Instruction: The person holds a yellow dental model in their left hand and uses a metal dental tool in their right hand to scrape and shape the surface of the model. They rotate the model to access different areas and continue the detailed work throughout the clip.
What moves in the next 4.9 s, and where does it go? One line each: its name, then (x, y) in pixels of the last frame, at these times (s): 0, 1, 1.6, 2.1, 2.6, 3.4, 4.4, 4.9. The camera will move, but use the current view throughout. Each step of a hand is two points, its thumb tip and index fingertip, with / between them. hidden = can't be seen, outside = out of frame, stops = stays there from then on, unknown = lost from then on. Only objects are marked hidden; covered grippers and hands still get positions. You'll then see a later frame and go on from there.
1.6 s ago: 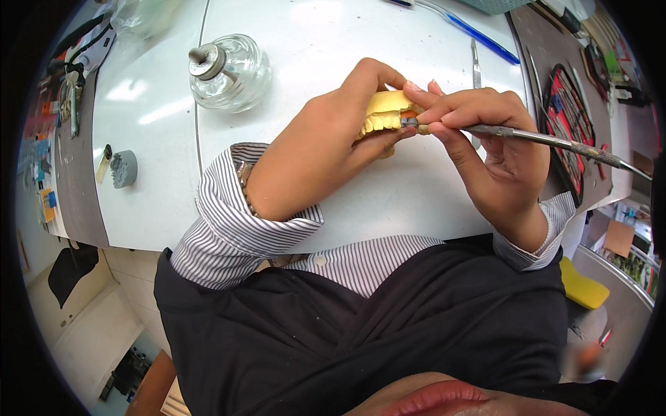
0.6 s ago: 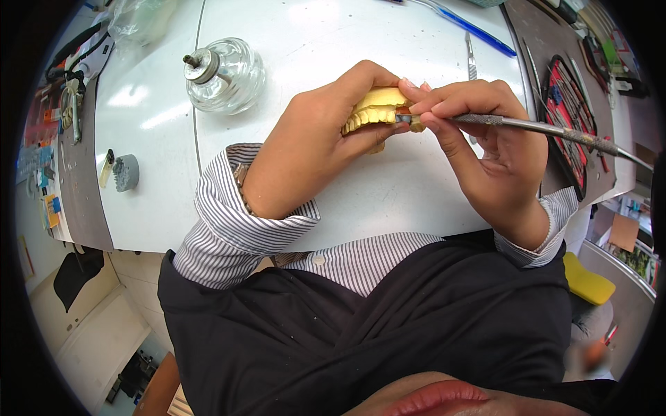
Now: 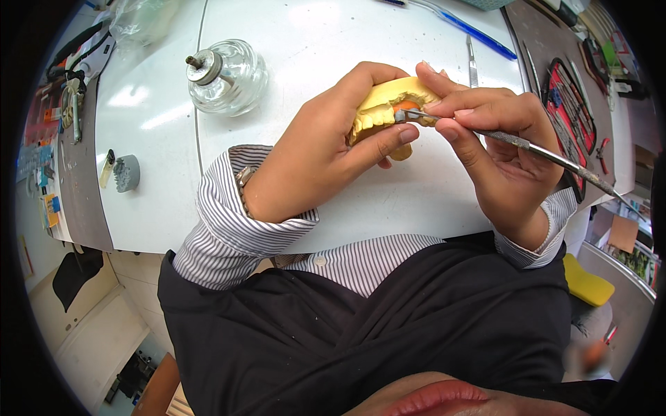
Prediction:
metal dental carving tool: (528, 147) (536, 148) (536, 153) (523, 155) (533, 152) (524, 147) (529, 147) (528, 111)
left hand: (413, 130)/(405, 85) (406, 130)/(405, 86) (405, 131)/(405, 86) (402, 129)/(402, 83) (399, 130)/(399, 82) unknown
right hand: (448, 126)/(463, 114) (450, 132)/(465, 120) (450, 133)/(467, 122) (449, 136)/(467, 127) (449, 137)/(466, 126) (440, 132)/(456, 124) (437, 127)/(453, 118) (467, 107)/(473, 101)

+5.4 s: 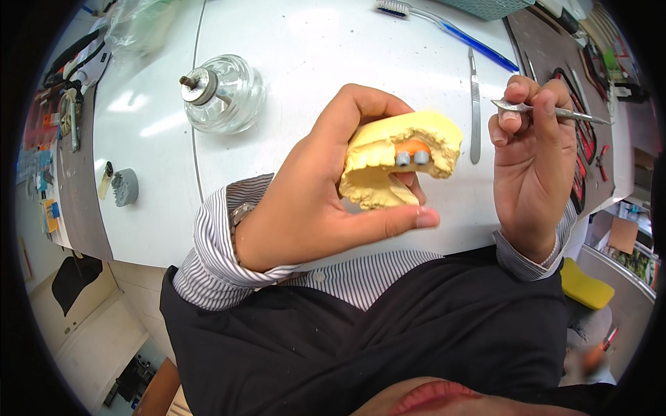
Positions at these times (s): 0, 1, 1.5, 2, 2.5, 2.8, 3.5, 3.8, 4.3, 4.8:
yellow dental model: (395, 152) (372, 133) (378, 137) (383, 132) (383, 133) (385, 127) (395, 120) stops
metal dental carving tool: (552, 111) (531, 118) (525, 189) (521, 180) (518, 176) (528, 171) (516, 205) (515, 207) (518, 211) (516, 221)
left hand: (426, 234)/(408, 115) (394, 144)/(390, 100) (409, 141)/(411, 116) (415, 134)/(412, 112) (416, 135)/(411, 110) (417, 134)/(406, 104) (419, 140)/(408, 96) (420, 140)/(407, 95) (418, 138)/(398, 99) (414, 141)/(410, 85)
right hand: (555, 104)/(543, 102) (507, 114)/(505, 103) (440, 151)/(451, 142) (441, 143)/(446, 132) (438, 143)/(445, 131) (445, 142)/(451, 128) (442, 157)/(445, 149) (443, 160)/(447, 155) (454, 163)/(467, 161) (452, 171)/(465, 170)

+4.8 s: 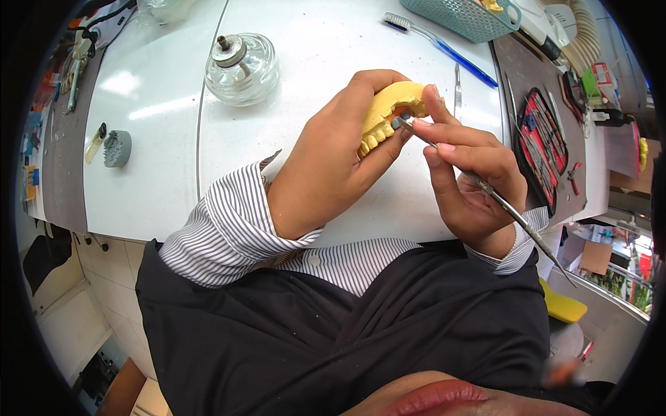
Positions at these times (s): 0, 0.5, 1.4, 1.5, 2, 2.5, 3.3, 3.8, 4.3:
yellow dental model: (387, 110) (389, 111) (392, 112) (391, 112) (390, 112) (386, 110) (386, 126) (427, 207) (391, 128)
metal dental carving tool: (491, 191) (491, 192) (490, 192) (490, 192) (490, 192) (486, 190) (541, 125) (531, 113) (520, 113)
left hand: (401, 128)/(402, 80) (395, 128)/(402, 82) (405, 131)/(402, 84) (403, 131)/(402, 85) (405, 134)/(399, 89) (404, 131)/(397, 89) (415, 157)/(393, 94) (431, 258)/(457, 161) (404, 146)/(407, 91)

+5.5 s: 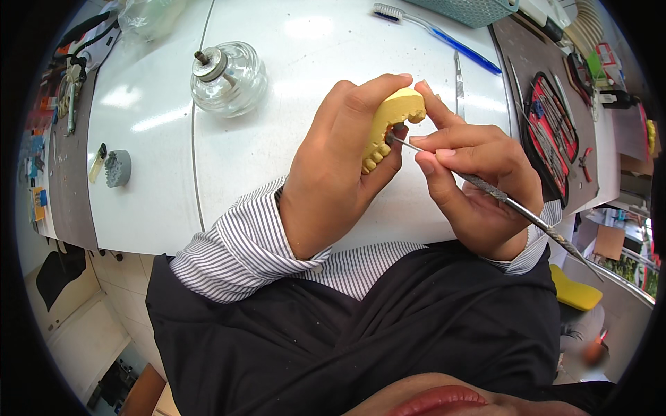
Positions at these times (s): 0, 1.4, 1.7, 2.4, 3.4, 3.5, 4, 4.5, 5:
yellow dental model: (389, 121) (397, 116) (396, 115) (394, 123) (394, 124) (393, 124) (390, 134) (383, 124) (383, 116)
metal dental carving tool: (499, 196) (504, 193) (504, 193) (506, 185) (506, 184) (513, 176) (524, 105) (512, 119) (494, 196)
left hand: (394, 142)/(405, 81) (388, 140)/(409, 74) (386, 136)/(415, 76) (412, 152)/(406, 85) (411, 151)/(411, 85) (406, 144)/(411, 85) (400, 153)/(403, 84) (391, 136)/(389, 73) (400, 139)/(394, 71)
right hand: (431, 159)/(445, 155) (428, 156)/(441, 152) (427, 154)/(441, 149) (434, 167)/(449, 150) (436, 163)/(455, 150) (451, 160)/(466, 148) (529, 95)/(508, 91) (494, 118)/(492, 112) (424, 163)/(447, 156)

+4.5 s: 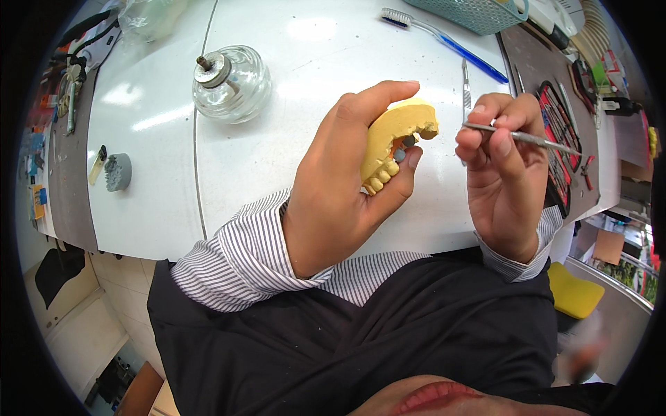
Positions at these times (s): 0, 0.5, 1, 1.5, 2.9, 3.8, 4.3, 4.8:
metal dental carving tool: (522, 137) (500, 215) (502, 214) (502, 212) (505, 206) stops
left hand: (399, 149)/(400, 84) (408, 153)/(405, 83) (412, 155)/(402, 89) (414, 156)/(400, 89) (419, 160)/(401, 90) stops
right hand: (505, 136)/(503, 129) (432, 178)/(457, 174) (434, 178)/(456, 174) (434, 178)/(458, 174) (435, 172)/(457, 171) (434, 176)/(457, 171) (439, 177)/(465, 173) (440, 176)/(466, 176)

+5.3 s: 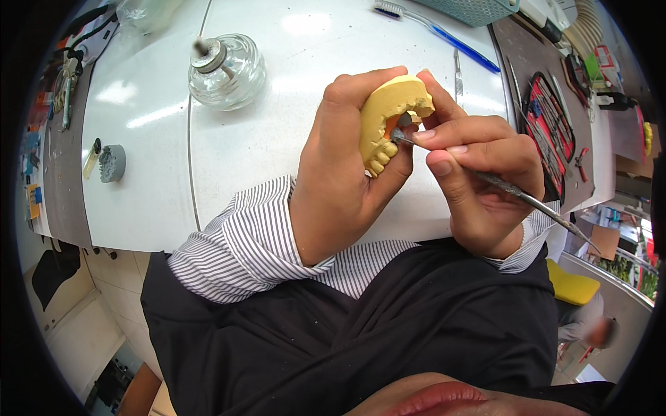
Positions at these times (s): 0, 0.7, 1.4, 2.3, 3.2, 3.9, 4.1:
yellow dental model: (387, 115) (385, 115) (385, 117) (387, 113) (378, 109) (388, 141) (394, 158)
metal dental carving tool: (504, 185) (503, 179) (505, 185) (511, 178) (549, 129) (554, 135) (550, 120)
left hand: (413, 142)/(392, 76) (411, 145)/(388, 76) (415, 147)/(391, 78) (413, 142)/(392, 73) (408, 139)/(391, 80) (427, 182)/(415, 108) (432, 200)/(421, 119)
right hand: (436, 155)/(463, 151) (435, 155)/(459, 151) (437, 158)/(464, 155) (434, 147)/(461, 147) (533, 115)/(530, 109) (535, 116)/(537, 112) (533, 104)/(531, 100)

